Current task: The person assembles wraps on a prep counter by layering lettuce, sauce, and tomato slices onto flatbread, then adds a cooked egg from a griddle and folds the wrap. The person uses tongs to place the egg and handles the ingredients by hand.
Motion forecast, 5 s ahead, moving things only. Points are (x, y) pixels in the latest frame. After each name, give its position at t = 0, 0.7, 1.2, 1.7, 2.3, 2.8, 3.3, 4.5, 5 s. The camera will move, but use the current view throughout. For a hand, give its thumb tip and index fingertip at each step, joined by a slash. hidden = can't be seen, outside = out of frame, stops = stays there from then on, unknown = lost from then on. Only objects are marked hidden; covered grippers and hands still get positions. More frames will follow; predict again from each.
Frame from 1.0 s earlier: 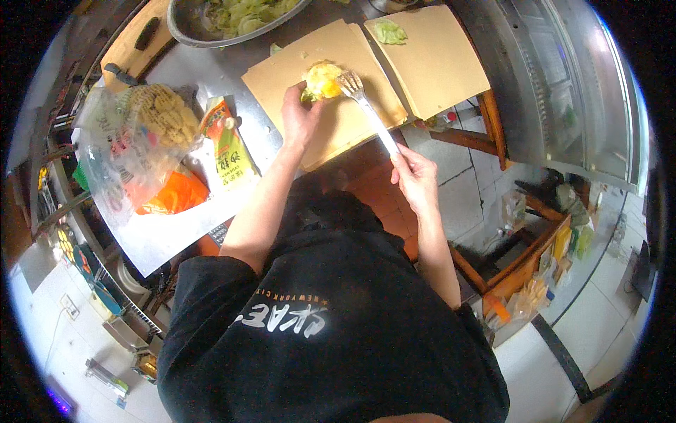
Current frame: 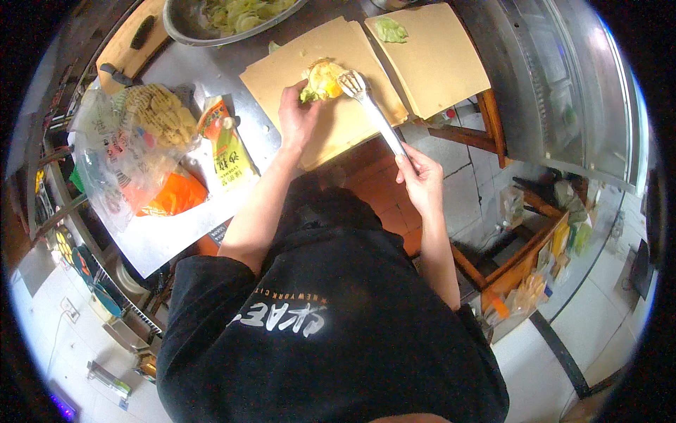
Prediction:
metal tongs: (377, 117) (373, 119) (377, 121) (424, 152) (389, 363) hidden hidden hidden hidden
brown wrapping paper sheet: (326, 102) (326, 102) (326, 102) (326, 102) (326, 102) (326, 102) (326, 102) (334, 72) (337, 73)
bun topped with lettuce and fried egg: (324, 79) (319, 82) (317, 85) (330, 66) stops
left hand: (322, 100)/(305, 83) (321, 102)/(305, 89) (321, 105)/(298, 86) (298, 158)/(286, 145) (337, 223)/(327, 221) (320, 235)/(313, 229) (312, 174)/(310, 178) (285, 68)/(276, 60) (299, 63)/(292, 39)
right hand: (397, 157)/(397, 142) (394, 160)/(393, 145) (396, 161)/(397, 146) (416, 198)/(421, 187) (388, 357)/(386, 358) (392, 379)/(392, 381) (424, 205)/(426, 199) (396, 83)/(399, 79) (349, 82)/(378, 67)

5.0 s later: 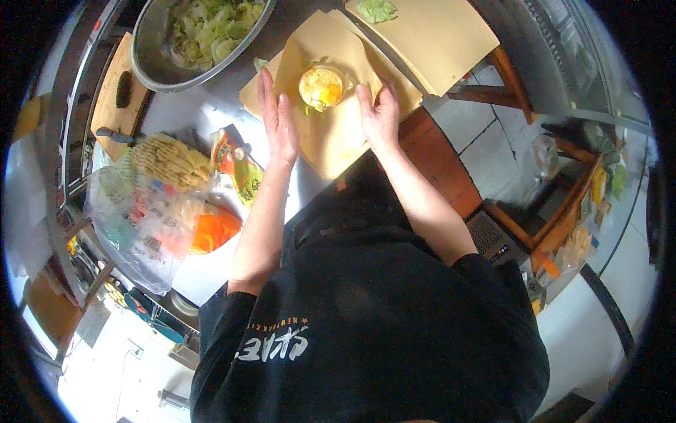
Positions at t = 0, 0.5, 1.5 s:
brown wrapping paper sheet: (325, 97) (326, 86) (323, 81)
left hand: (284, 96)/(268, 71) (322, 103)/(319, 69) (336, 94)/(301, 71)
right hand: (343, 96)/(369, 70) (332, 90)/(347, 69) (332, 76)/(331, 59)

